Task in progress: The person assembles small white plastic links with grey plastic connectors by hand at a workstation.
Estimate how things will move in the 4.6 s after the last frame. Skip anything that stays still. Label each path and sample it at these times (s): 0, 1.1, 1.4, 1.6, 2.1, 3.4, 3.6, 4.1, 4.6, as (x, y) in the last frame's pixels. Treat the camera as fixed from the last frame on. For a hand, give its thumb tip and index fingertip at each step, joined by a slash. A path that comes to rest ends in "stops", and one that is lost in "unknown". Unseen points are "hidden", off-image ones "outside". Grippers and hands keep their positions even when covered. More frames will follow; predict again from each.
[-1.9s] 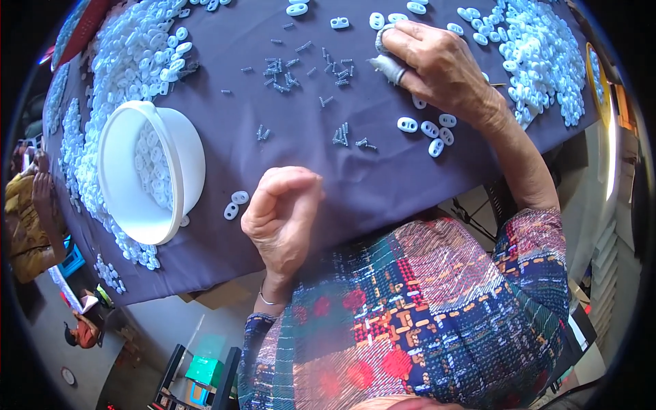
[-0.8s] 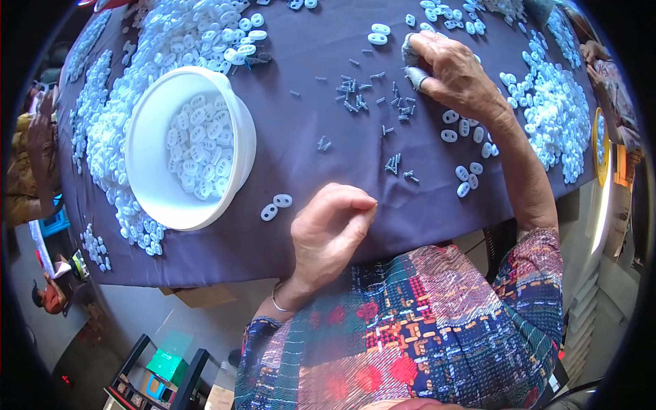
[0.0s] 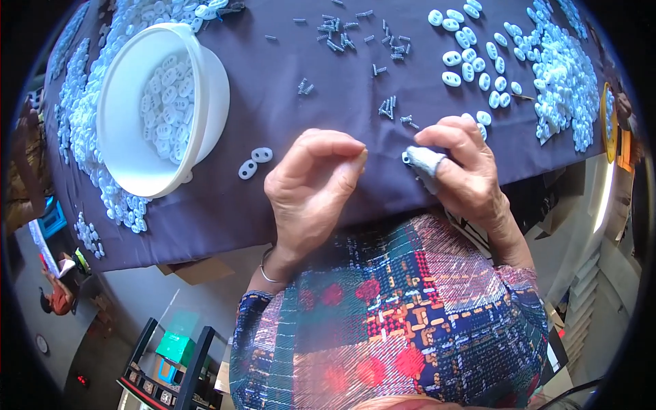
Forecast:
small white plastic insert: (406, 158) (406, 153) (372, 137) (367, 138) (364, 138) (388, 141) (387, 139) (415, 134) (521, 106)
small grey metal spring: hidden hidden (357, 142) (357, 142) (360, 141) hidden hidden (404, 136) (516, 103)
left hand: (361, 161)/(357, 148) (356, 159)/(352, 141) (349, 154)/(336, 125) (348, 152)/(333, 125) (351, 151)/(333, 126) (375, 145)/(369, 148) (377, 147)/(370, 148) (368, 170)/(343, 144) (432, 92)/(429, 76)
right hand: (431, 163)/(423, 147) (416, 160)/(417, 147) (385, 140)/(380, 126) (381, 142)/(374, 127) (375, 144)/(372, 131) (392, 139)/(386, 131) (394, 144)/(386, 134) (430, 133)/(421, 123) (534, 123)/(525, 108)

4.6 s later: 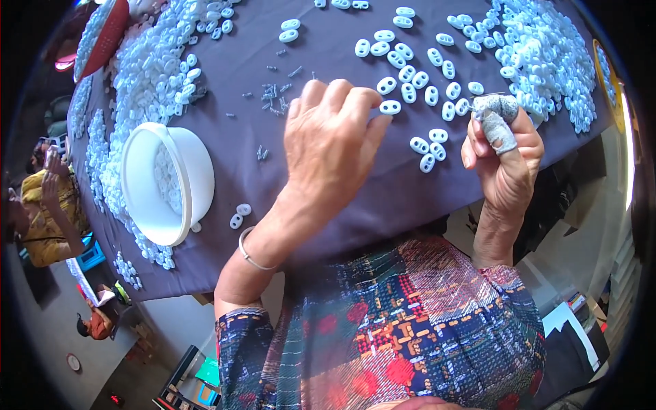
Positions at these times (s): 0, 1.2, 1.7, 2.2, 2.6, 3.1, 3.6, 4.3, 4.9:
white oval two-hole plastic shell: (390, 107) (308, 191) (312, 206) (322, 214) (326, 218) stops
small white plastic insert: (476, 110) (376, 187) (373, 191) (358, 196) (346, 206) (342, 212) (336, 215) stops
small grey metal spring: (468, 108) (367, 188) (363, 193) (350, 200) (338, 212) (337, 217) hidden hidden hidden
left hand: (379, 123)/(370, 110) (306, 200)/(291, 188) (304, 219)/(297, 212) (326, 220)/(311, 208) (321, 221)/(316, 207) (329, 226)/(320, 210) stops
right hand: (493, 125)/(482, 109) (388, 189)/(382, 171) (382, 194)/(375, 175) (368, 202)/(364, 188) (357, 208)/(354, 199) (357, 212)/(354, 206) (354, 213)/(351, 207) (344, 213)/(343, 211) (344, 212)/(341, 211)

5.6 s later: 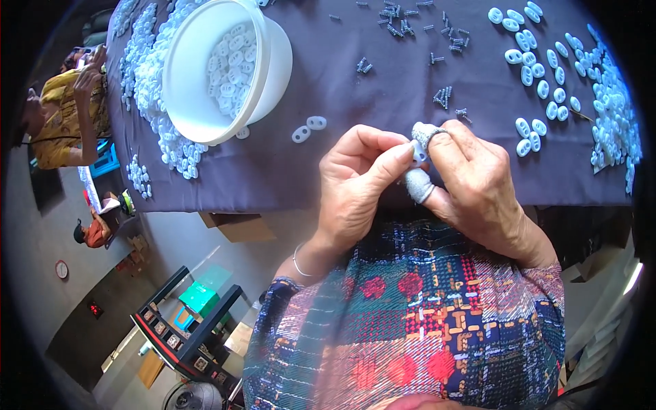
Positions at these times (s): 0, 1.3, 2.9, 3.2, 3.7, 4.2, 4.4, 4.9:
left hand: (402, 147)/(400, 141) (407, 156)/(412, 153) (409, 159)/(409, 158) (410, 159)/(408, 160) (409, 158)/(409, 158) (413, 155)/(412, 157) (414, 153)/(414, 157) (402, 152)/(411, 158)
right hand: (419, 173)/(425, 137) (416, 173)/(424, 147) (425, 177)/(425, 151) (423, 174)/(422, 148) (421, 172)/(420, 142) (424, 168)/(423, 143) (422, 166)/(422, 143) (426, 154)/(420, 147)

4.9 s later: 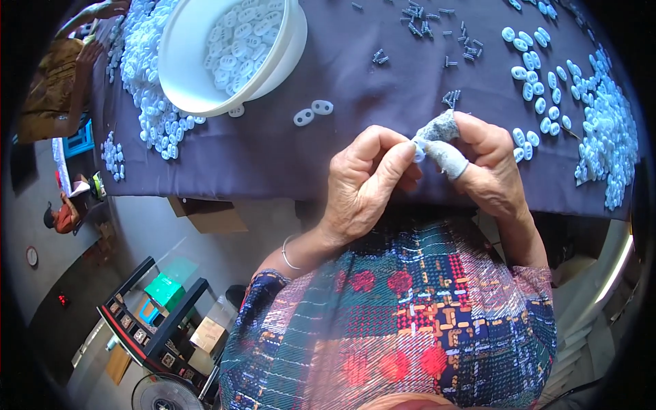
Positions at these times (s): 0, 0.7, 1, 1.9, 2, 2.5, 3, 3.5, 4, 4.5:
white oval two-hole plastic shell: (417, 152) (413, 151) (406, 125) (400, 125) (400, 125) (402, 135) (404, 146) (401, 163) (410, 154) (411, 157)
small white plastic insert: hidden (439, 136) (437, 138) (445, 160) (458, 154) (457, 161) (456, 160) (450, 166) (434, 155) (432, 153)
small grey metal spring: hidden (431, 139) (430, 143) (435, 163) (449, 154) (448, 161) (446, 160) (441, 167) (424, 156) (423, 155)
left hand: (406, 147)/(413, 154) (412, 150)/(407, 151) (407, 139)/(402, 128) (389, 155)/(381, 142) (378, 138)/(371, 124) (396, 141)/(406, 130) (396, 159)/(407, 148) (393, 171)/(393, 166) (401, 156)/(397, 139) (401, 155)/(398, 143)
right hand: (430, 151)/(423, 144) (449, 133)/(442, 133) (446, 136)/(439, 134) (454, 168)/(448, 157) (464, 165)/(460, 153) (462, 172)/(459, 156) (462, 173)/(458, 154) (458, 177)/(455, 160) (438, 165)/(438, 151) (442, 161)/(438, 153)

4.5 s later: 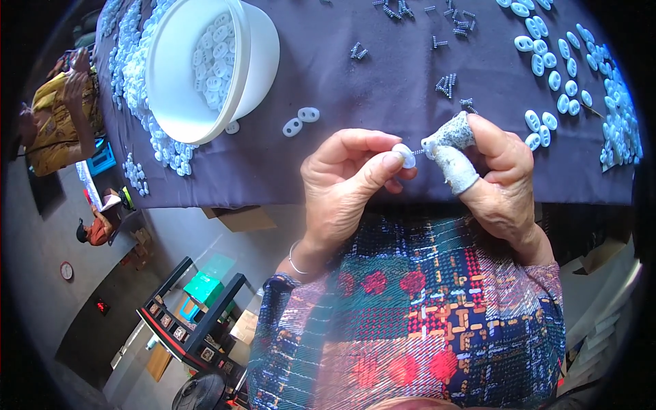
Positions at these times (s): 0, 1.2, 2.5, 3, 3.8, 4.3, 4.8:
white oval two-hole plastic shell: (404, 156) (401, 156) (391, 151) (392, 156) (380, 136) (381, 148) (398, 152)
small white plastic insert: (428, 149) (411, 150) hidden hidden hidden hidden hidden
left hand: (393, 155)/(391, 141) (390, 157)/(390, 142) (378, 150)/(376, 141) (380, 157)/(377, 145) (367, 136)/(370, 124) (375, 152)/(377, 138) (392, 156)/(391, 138)
right hand: (440, 156)/(436, 148) (427, 158)/(426, 157) (420, 160)/(426, 153) (417, 169)/(425, 163) (457, 106)/(472, 30) (438, 138)/(432, 118) (440, 138)/(435, 116)

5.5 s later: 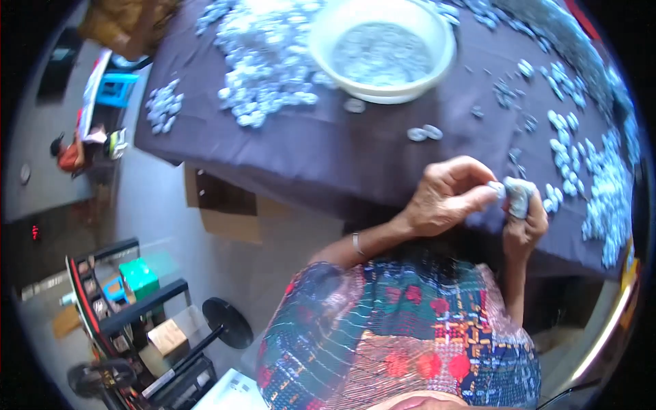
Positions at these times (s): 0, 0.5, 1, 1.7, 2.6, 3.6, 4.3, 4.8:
white oval two-hole plastic shell: (496, 191) (484, 176) (488, 173) (486, 182) (479, 180) hidden (485, 181) (483, 182)
left hand: (489, 193)/(491, 182) (479, 174)/(479, 170) (480, 165)/(481, 169) (484, 177)/(482, 177) (479, 179)/(478, 179) stops
right hand: (514, 195)/(508, 183) (481, 198)/(501, 165) (480, 189)/(500, 162) (481, 196)/(495, 179) (474, 198)/(485, 179) (475, 196)/(485, 176) (498, 181)/(492, 177) (492, 182)/(489, 184)

